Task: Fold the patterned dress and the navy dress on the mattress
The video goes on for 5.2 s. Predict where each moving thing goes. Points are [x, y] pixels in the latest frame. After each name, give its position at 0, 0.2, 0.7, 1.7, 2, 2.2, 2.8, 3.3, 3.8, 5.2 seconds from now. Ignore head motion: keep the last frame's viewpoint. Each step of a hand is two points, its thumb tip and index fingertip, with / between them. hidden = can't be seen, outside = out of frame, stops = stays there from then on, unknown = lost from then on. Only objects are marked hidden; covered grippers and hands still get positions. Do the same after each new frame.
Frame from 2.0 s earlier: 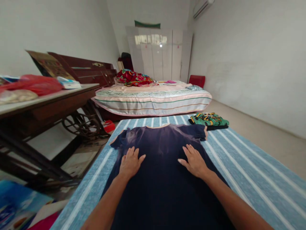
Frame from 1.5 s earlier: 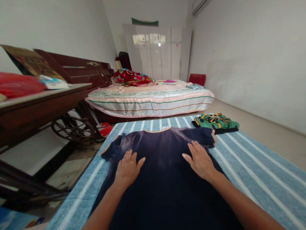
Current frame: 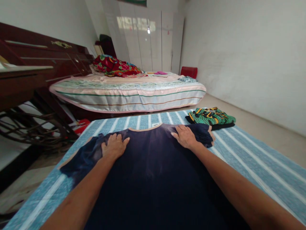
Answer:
left hand: [129, 137]/[122, 135] [139, 141]/[132, 136] [168, 163]/[158, 151] [204, 205]/[186, 179] outside unknown
right hand: [172, 134]/[175, 130] [176, 139]/[178, 133] [200, 163]/[199, 150] [241, 207]/[230, 184] [242, 210]/[230, 186] [241, 210]/[230, 187] [255, 207]/[238, 189] [292, 192]/[272, 195] [292, 192]/[278, 194] [287, 188]/[280, 191]

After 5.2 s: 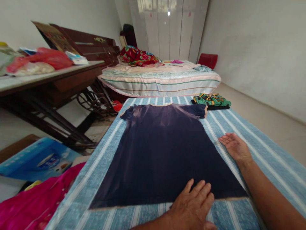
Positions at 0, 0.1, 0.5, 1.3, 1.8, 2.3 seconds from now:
left hand: outside/[214, 196] outside/[212, 198] outside/[201, 212] [139, 206]/[142, 192] [132, 206]/[133, 192] [132, 205]/[133, 192]

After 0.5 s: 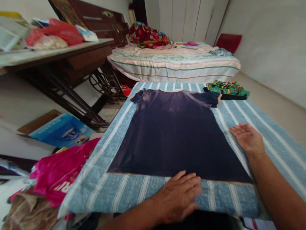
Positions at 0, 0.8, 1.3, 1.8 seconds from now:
left hand: [197, 207]/[202, 187] [147, 176]/[149, 165] [140, 175]/[141, 165] [140, 175]/[141, 165]

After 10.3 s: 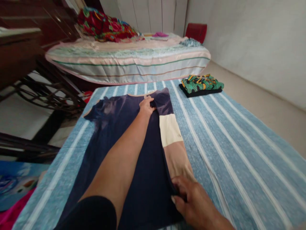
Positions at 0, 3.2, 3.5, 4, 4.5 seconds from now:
navy dress with cream and tan panels: [146, 150] [133, 156] [130, 162] [130, 166] [132, 166]
left hand: [154, 100]/[151, 97] [143, 110]/[139, 110] [157, 137]/[153, 137] [156, 140]/[155, 137] [159, 153]/[152, 156]
right hand: [177, 201]/[171, 192] [153, 213]/[146, 203] [153, 212]/[148, 204] [145, 213]/[145, 201] [167, 195]/[166, 174]

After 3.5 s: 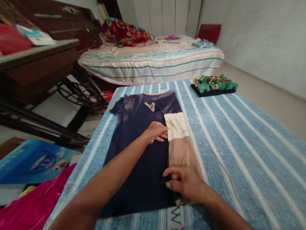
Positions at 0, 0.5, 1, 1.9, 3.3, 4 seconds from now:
navy dress with cream and tan panels: [148, 146] [149, 147] [150, 147] [151, 148] hidden [150, 133]
left hand: [170, 129]/[166, 128] [169, 132]/[168, 128] [172, 142]/[166, 144] [168, 128]/[165, 129] unknown
right hand: [167, 187]/[163, 180] [161, 186]/[160, 178] [179, 176]/[178, 159] [169, 152]/[176, 135] [163, 143]/[170, 128] [161, 121]/[168, 111]

